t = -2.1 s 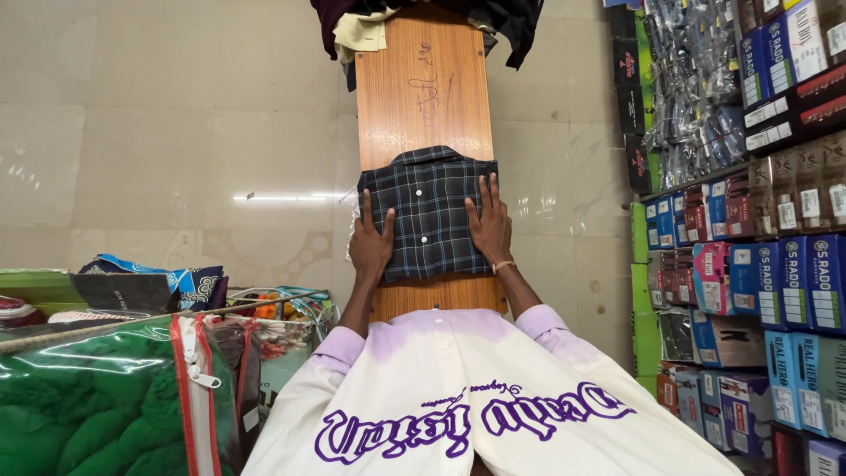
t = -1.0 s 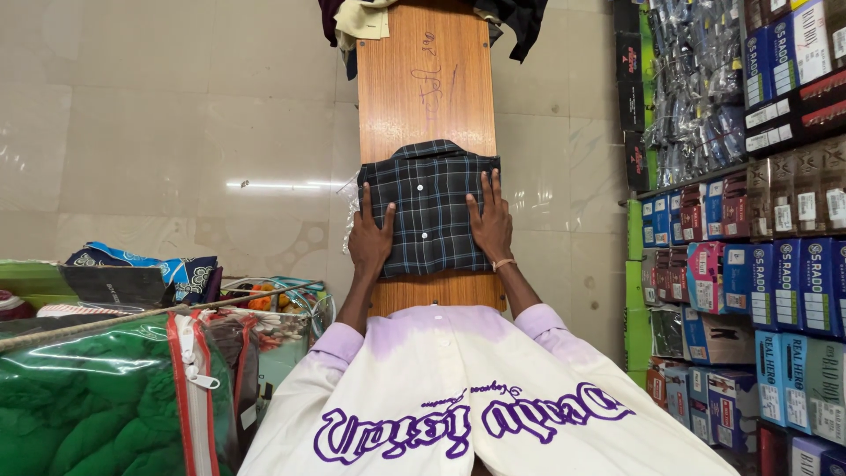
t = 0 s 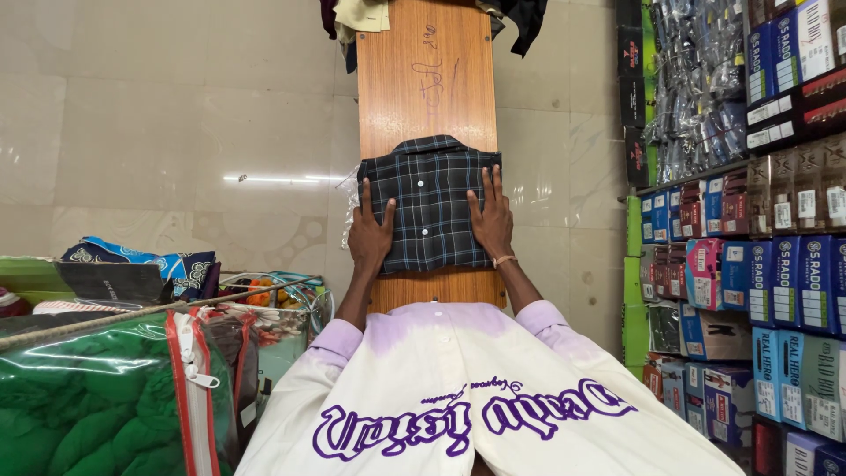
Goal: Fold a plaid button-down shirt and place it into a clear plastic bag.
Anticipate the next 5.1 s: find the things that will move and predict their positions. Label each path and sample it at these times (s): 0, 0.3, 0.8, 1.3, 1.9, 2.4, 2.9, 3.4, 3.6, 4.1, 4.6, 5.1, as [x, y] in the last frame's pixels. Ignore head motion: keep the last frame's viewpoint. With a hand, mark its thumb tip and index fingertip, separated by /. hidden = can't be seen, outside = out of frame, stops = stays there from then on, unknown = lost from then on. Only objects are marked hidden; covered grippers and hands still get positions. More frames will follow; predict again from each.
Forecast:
left hand: [393, 202]/[363, 179] [393, 202]/[364, 180] [394, 202]/[364, 180] [394, 202]/[365, 180] [394, 203]/[364, 180] [394, 202]/[364, 180] [394, 202]/[365, 179] [394, 201]/[364, 179] [388, 201]/[364, 178] [456, 244]/[453, 213] [447, 254]/[460, 230] [428, 214]/[425, 223]
right hand: [470, 192]/[486, 167] [470, 192]/[486, 167] [470, 192]/[487, 167] [471, 193]/[487, 167] [471, 193]/[487, 167] [470, 192]/[487, 166] [471, 192]/[487, 166] [470, 190]/[487, 166] [470, 191]/[486, 166] [469, 191]/[485, 165] [478, 187]/[483, 166] [506, 227]/[499, 227]

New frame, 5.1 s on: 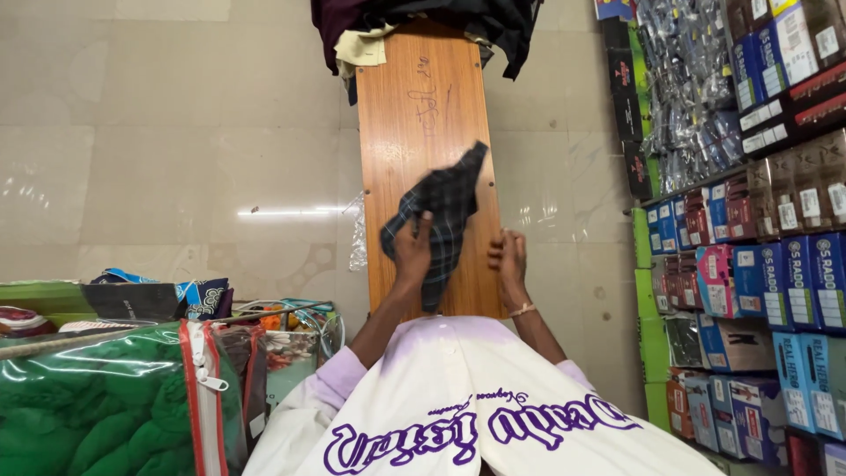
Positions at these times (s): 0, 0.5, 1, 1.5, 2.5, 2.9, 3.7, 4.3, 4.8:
dark plaid button-down shirt: [436, 225] [428, 204] [437, 204] [436, 205] [436, 226] [443, 225] [435, 223] stops
left hand: [433, 219]/[431, 229] [394, 212]/[403, 202] [407, 261]/[417, 274] [398, 231]/[382, 229] [376, 197]/[369, 200] [400, 200]/[387, 184] [428, 198]/[424, 184] [459, 176]/[438, 164] [447, 193]/[435, 180]
right hand: [509, 229]/[503, 231] [486, 209]/[479, 191] [491, 225]/[500, 202] [485, 216]/[498, 208] [484, 185]/[493, 174] [472, 188]/[473, 183] [446, 175]/[448, 160] [488, 167]/[494, 160] [481, 172]/[488, 157]

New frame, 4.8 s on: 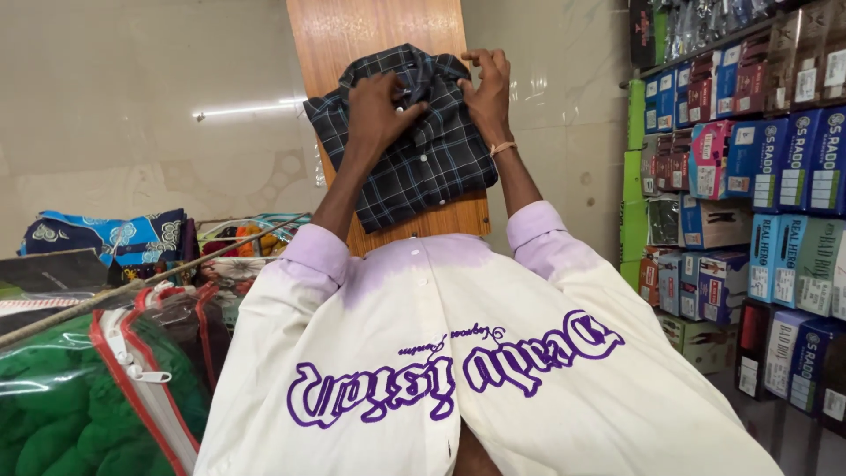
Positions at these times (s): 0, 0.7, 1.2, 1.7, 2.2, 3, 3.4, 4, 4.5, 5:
dark plaid button-down shirt: [403, 139] [399, 147] [402, 147] [401, 153] [398, 150] [400, 158] [401, 155] [400, 148] [406, 133] [403, 148]
left hand: [415, 108]/[401, 92] [413, 97]/[398, 85] [423, 115]/[408, 83] [414, 116]/[411, 95] [430, 144]/[414, 104] [401, 113]/[398, 89] [406, 128]/[403, 103] [415, 140]/[409, 106] [317, 124]/[307, 117] [324, 109]/[322, 107]
right hand: [455, 78]/[464, 58] [423, 77]/[429, 64] [418, 92]/[408, 79] [423, 83]/[416, 73] [415, 83]/[415, 63] [417, 88]/[416, 65] [409, 114]/[418, 77] [422, 126]/[429, 91] [501, 91]/[501, 86] [463, 85]/[464, 85]

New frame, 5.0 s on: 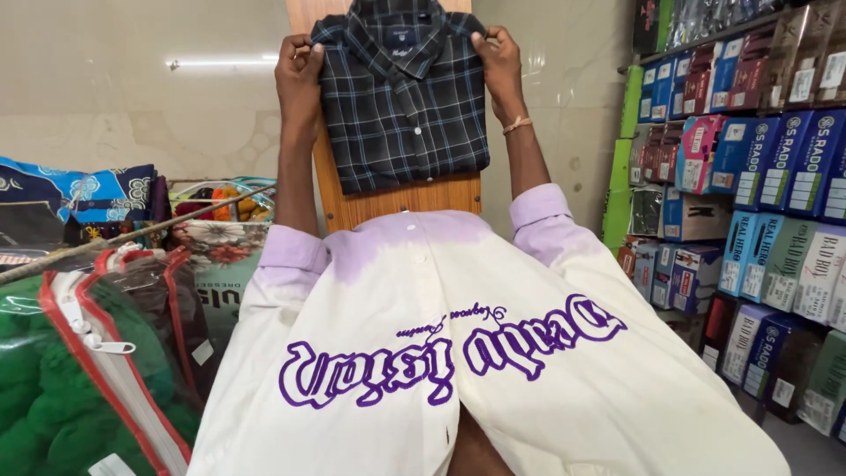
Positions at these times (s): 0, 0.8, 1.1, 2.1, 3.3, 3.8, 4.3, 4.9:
dark plaid button-down shirt: [403, 98] [402, 94] [401, 95] [405, 102] [391, 93] [398, 82] [399, 80] [385, 71]
left hand: [319, 45]/[317, 42] [346, 97]/[327, 99] [333, 93]/[335, 113] [355, 146]/[328, 140] [379, 130]/[334, 87] [384, 83]/[359, 44] [391, 96]/[367, 53] [366, 110]/[362, 69]
right hand: [473, 33]/[474, 34] [466, 88]/[470, 78] [469, 92]/[465, 92] [468, 99]/[475, 90] [432, 103]/[437, 70] [409, 91]/[422, 57] [411, 76]/[423, 37] [431, 75]/[451, 47]

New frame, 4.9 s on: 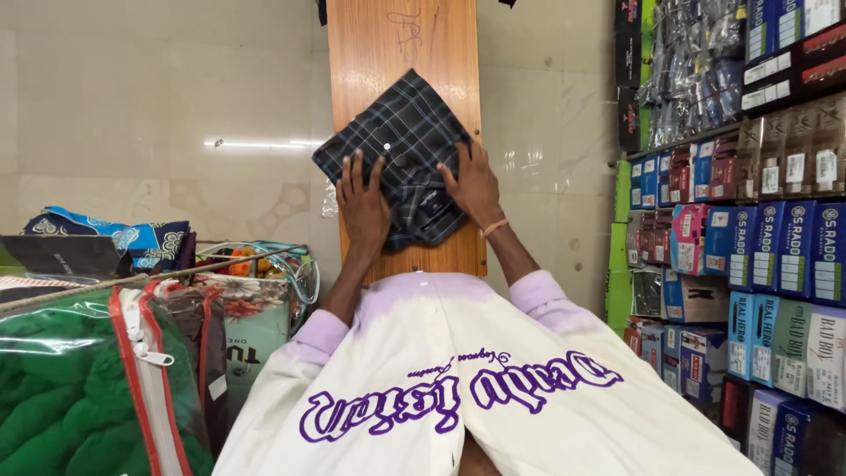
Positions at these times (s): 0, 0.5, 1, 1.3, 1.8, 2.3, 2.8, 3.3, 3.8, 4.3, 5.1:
dark plaid button-down shirt: [400, 161] [399, 165] [391, 178] [394, 179] [378, 171] [386, 175] [398, 169] stops
left hand: [381, 193]/[381, 159] [406, 179]/[380, 150] [398, 169]/[374, 144] [406, 174]/[381, 143] [402, 173]/[379, 150] [406, 175]/[389, 145] [406, 172]/[391, 144] [397, 166]/[390, 138] [399, 167]/[391, 139] [399, 174]/[390, 145] [398, 165]/[389, 136]
right hand: [440, 165]/[457, 144] [424, 175]/[432, 145] [411, 164]/[421, 136] [410, 168]/[422, 133] [416, 168]/[434, 164] [413, 177]/[428, 151] [410, 169]/[425, 142] [492, 141]/[489, 150] [476, 154]/[472, 150] [472, 123]/[467, 119] [484, 135]/[476, 133]

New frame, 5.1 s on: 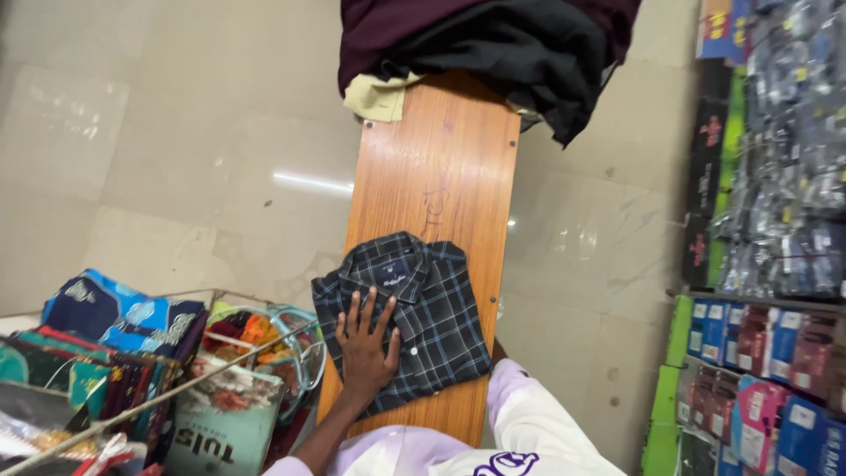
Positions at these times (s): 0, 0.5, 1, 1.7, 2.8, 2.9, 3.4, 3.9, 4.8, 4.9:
clear plastic bag: hidden hidden hidden hidden [538, 345] [579, 338] [501, 328] [425, 298] [402, 307] [408, 301]
left hand: [395, 331]/[390, 299] [394, 331]/[390, 299] [399, 333]/[395, 300] [395, 334]/[392, 302] [387, 334]/[382, 305] [387, 334]/[382, 305] [393, 352]/[386, 313] [369, 346]/[369, 334] [420, 430]/[404, 376] [420, 408]/[387, 388]
right hand: [504, 285]/[496, 276] [503, 288]/[492, 279] [503, 282]/[487, 274] [488, 257]/[468, 249] [536, 385]/[536, 357] [548, 384]/[553, 364] [484, 422]/[501, 398] [500, 385]/[508, 361] [516, 351]/[540, 331] [504, 338]/[532, 322]

